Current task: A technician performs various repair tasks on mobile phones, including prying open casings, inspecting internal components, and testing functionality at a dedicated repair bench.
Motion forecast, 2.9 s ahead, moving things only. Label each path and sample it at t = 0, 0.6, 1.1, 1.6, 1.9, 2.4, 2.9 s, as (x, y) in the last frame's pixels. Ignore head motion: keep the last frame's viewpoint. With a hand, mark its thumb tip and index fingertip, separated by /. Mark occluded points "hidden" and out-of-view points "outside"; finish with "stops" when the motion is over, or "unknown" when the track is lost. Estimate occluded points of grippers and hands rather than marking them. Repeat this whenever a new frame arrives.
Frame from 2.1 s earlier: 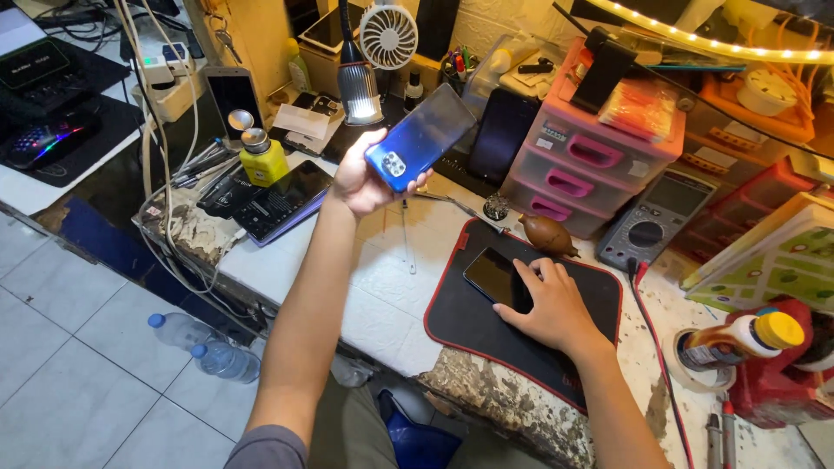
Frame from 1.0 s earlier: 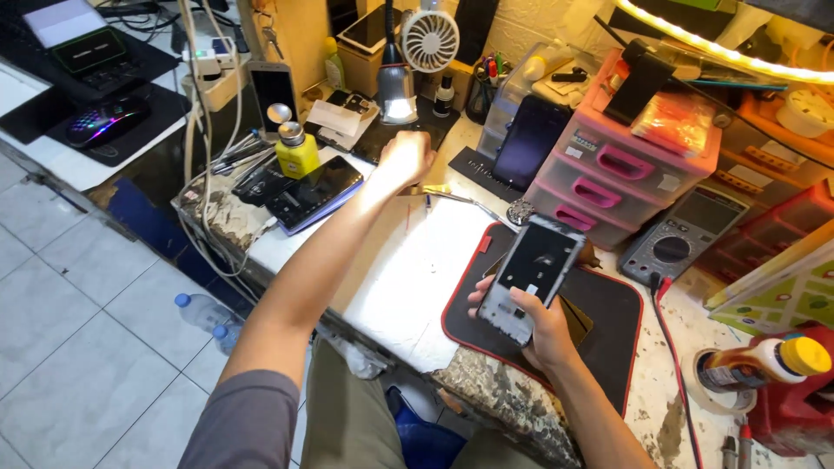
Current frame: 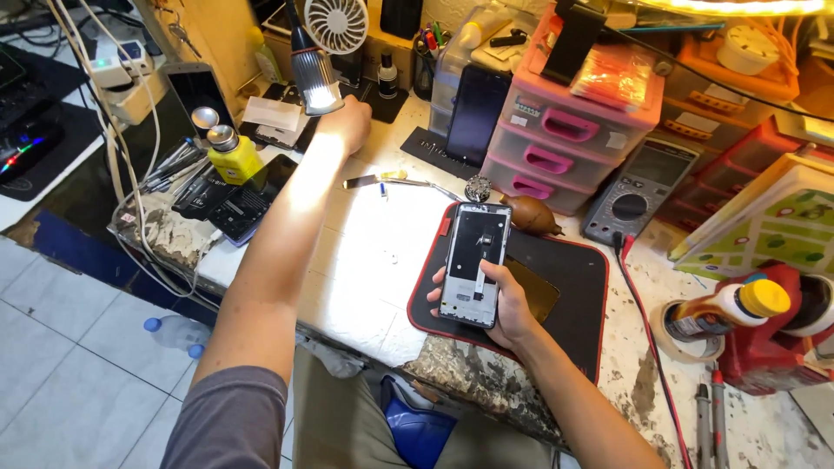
black phone screen: hidden (398, 170) (487, 240) (491, 253) (482, 255) stops
cracked black phone screen: (318, 132) (318, 132) (318, 132) (318, 132) (329, 127) (348, 119) (457, 206)
left hand: (366, 113)/(368, 98) (383, 159)/(384, 154) (462, 227)/(463, 215) (397, 155)/(395, 147) (340, 124)/(321, 115) (330, 122)/(331, 124) (441, 243)/(434, 248)
right hand: (482, 258)/(439, 267) (515, 241)/(449, 250) (504, 241)/(472, 231) (473, 261)/(466, 241) (468, 264)/(462, 247) (465, 270)/(461, 245) (486, 250)/(469, 244)

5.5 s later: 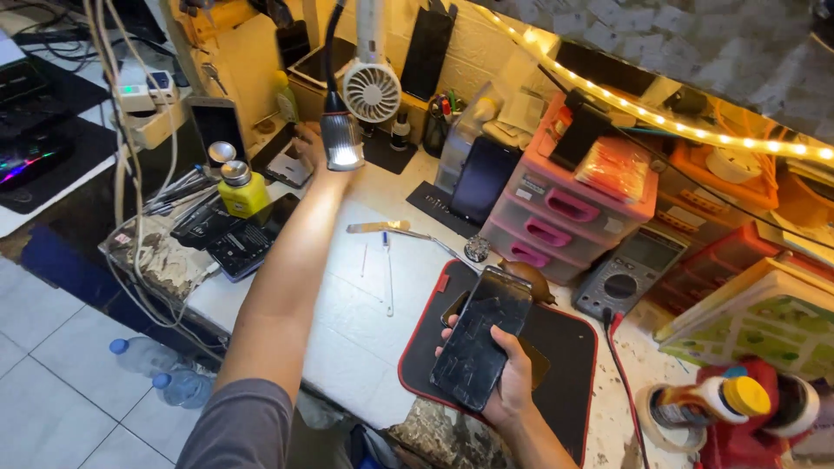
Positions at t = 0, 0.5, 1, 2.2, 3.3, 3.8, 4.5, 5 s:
cracked black phone screen: (481, 339) (480, 338) (498, 331) hidden hidden hidden hidden hidden
silver phone midframe with copper patch: (289, 159) (355, 194) (451, 243) (602, 342) (544, 324) (531, 318) (523, 328) (524, 337)
thin black phone panel: hidden (283, 153) (283, 153) (283, 153) (283, 153) (285, 147) (308, 120) (357, 182)
left hand: (323, 132)/(312, 126) (335, 153)/(313, 131) (450, 270)/(427, 240) (560, 314)/(558, 286) (379, 175)/(374, 170) (304, 155)/(294, 136) (329, 132)/(305, 123) (366, 151)/(363, 161)
right hand: (493, 326)/(461, 313) (488, 330)/(458, 314) (517, 316)/(486, 309) (576, 308)/(561, 311) (545, 329)/(519, 298) (534, 327)/(515, 294) (527, 333)/(508, 299) (520, 338)/(501, 303)

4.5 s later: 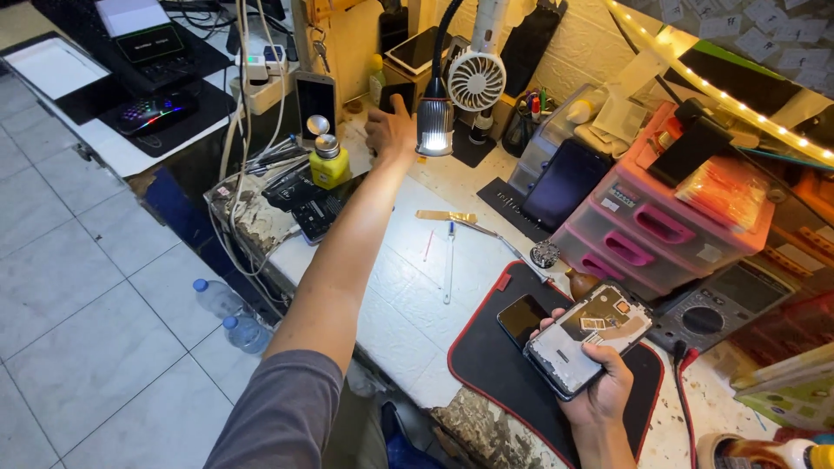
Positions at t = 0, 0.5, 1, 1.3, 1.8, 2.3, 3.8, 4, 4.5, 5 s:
blue phone housing: hidden hidden hidden hidden hidden hidden hidden (567, 332) (554, 331) (539, 331)
thin black phone panel: (396, 104) (435, 169) (425, 176) (414, 148) (415, 188) (552, 332) (556, 324) (529, 334) (524, 336) (511, 336)
gold foil piece: hidden hidden hidden (434, 180) (439, 203) stops
left hand: (413, 118)/(392, 107) (447, 140)/(442, 150) (432, 158)/(431, 149) (434, 154)/(427, 142) (438, 160)/(424, 161) (564, 368)/(547, 316) (559, 376)/(554, 291) (545, 393)/(546, 292) (538, 391)/(538, 302) (541, 383)/(523, 299)
right hand: (588, 347)/(571, 309) (579, 350)/(563, 311) (572, 350)/(560, 310) (583, 346)/(559, 314) (582, 342)/(565, 317) (558, 342)/(567, 308) (514, 365)/(556, 314) (493, 376)/(555, 311) (493, 384)/(546, 312) (483, 387)/(551, 306)

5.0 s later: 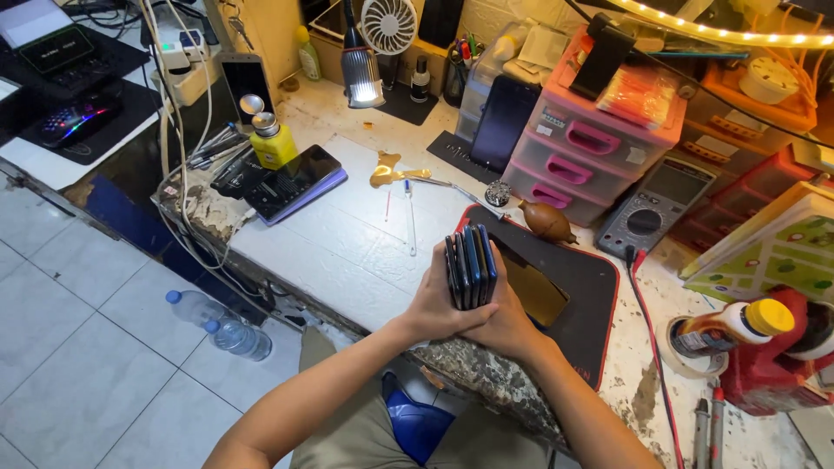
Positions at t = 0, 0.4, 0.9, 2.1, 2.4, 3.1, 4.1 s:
thin black phone panel: (457, 271) (457, 258) (465, 258) (455, 262) (452, 259) (480, 229) (357, 129)
left hand: (493, 308)/(464, 237) (484, 298)/(464, 220) (482, 312)/(477, 241) (462, 308)/(463, 241) (452, 314)/(457, 231) (467, 276)/(458, 217) (372, 140)/(349, 137)
right hand: (446, 326)/(493, 239) (452, 326)/(498, 229) (456, 291)/(507, 192) (459, 287)/(491, 192) (442, 291)/(472, 201) (501, 260)/(542, 186) (482, 269)/(480, 251)

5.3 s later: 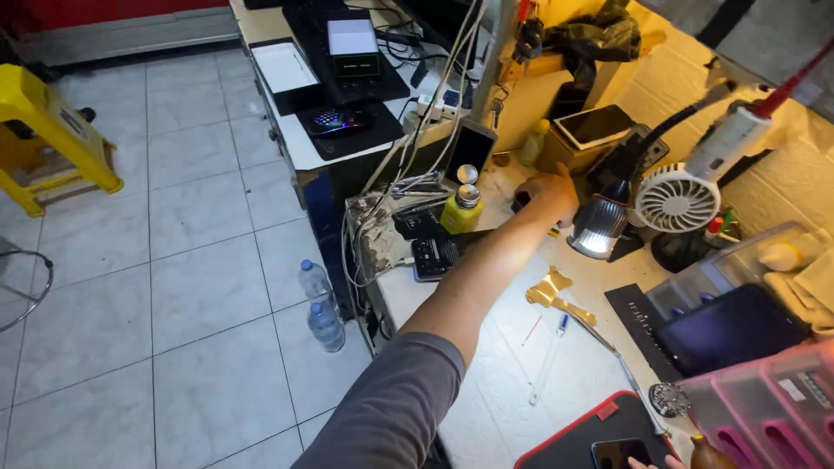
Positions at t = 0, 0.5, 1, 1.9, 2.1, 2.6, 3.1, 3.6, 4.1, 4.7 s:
thin black phone panel: (528, 198) (526, 196) hidden hidden hidden hidden (548, 190) stops
pink and teal smartphone: (623, 457) (623, 457) (623, 457) (623, 457) (623, 457) (623, 457) (623, 457) (623, 457) (623, 457) (641, 458)
left hand: (558, 223)/(553, 166) (557, 216)/(550, 184) (551, 219)/(550, 168) (538, 212)/(547, 164) (539, 210)/(547, 162) (561, 214)/(568, 162) (649, 261)/(613, 272) (610, 284)/(619, 277) (628, 316)/(631, 317) (620, 307)/(623, 306)

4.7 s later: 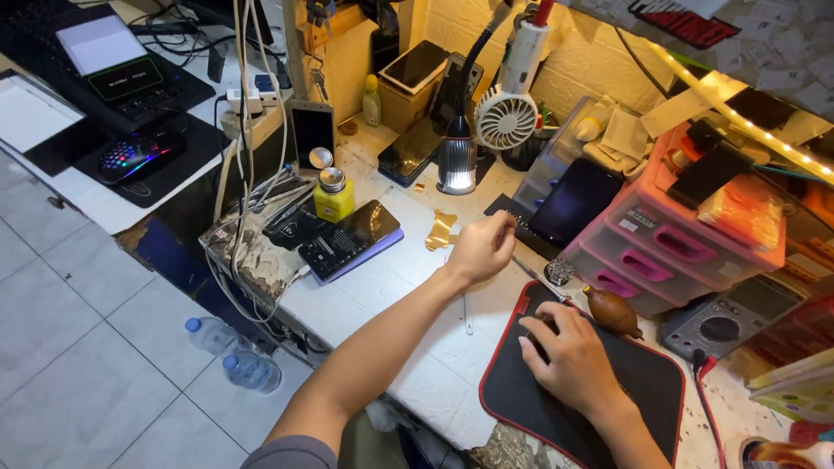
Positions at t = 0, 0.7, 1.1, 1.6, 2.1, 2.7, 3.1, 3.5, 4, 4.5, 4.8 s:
pink and teal smartphone: (570, 347) (583, 335) (613, 307) (595, 307) (594, 303) (587, 314) (582, 311) (560, 313) (540, 315) (542, 314) (551, 313)
left hand: (507, 233)/(508, 230) (530, 252)/(537, 252) (571, 285)/(595, 273) (570, 291)/(580, 292) (580, 307)/(584, 263) (586, 312)/(584, 292) (583, 301)/(572, 302) (568, 267)/(557, 276) (549, 263)/(551, 262) (539, 259)/(554, 252) (545, 259)/(548, 252)
right hand: (523, 340)/(523, 325) (557, 360)/(581, 315) (661, 289)/(602, 278) (635, 306)/(585, 279) (548, 319)/(617, 296) (537, 322)/(614, 301) (527, 320)/(605, 301) (569, 322)/(576, 294) (548, 335)/(553, 310) (528, 341)/(542, 303) (552, 327)/(560, 288)

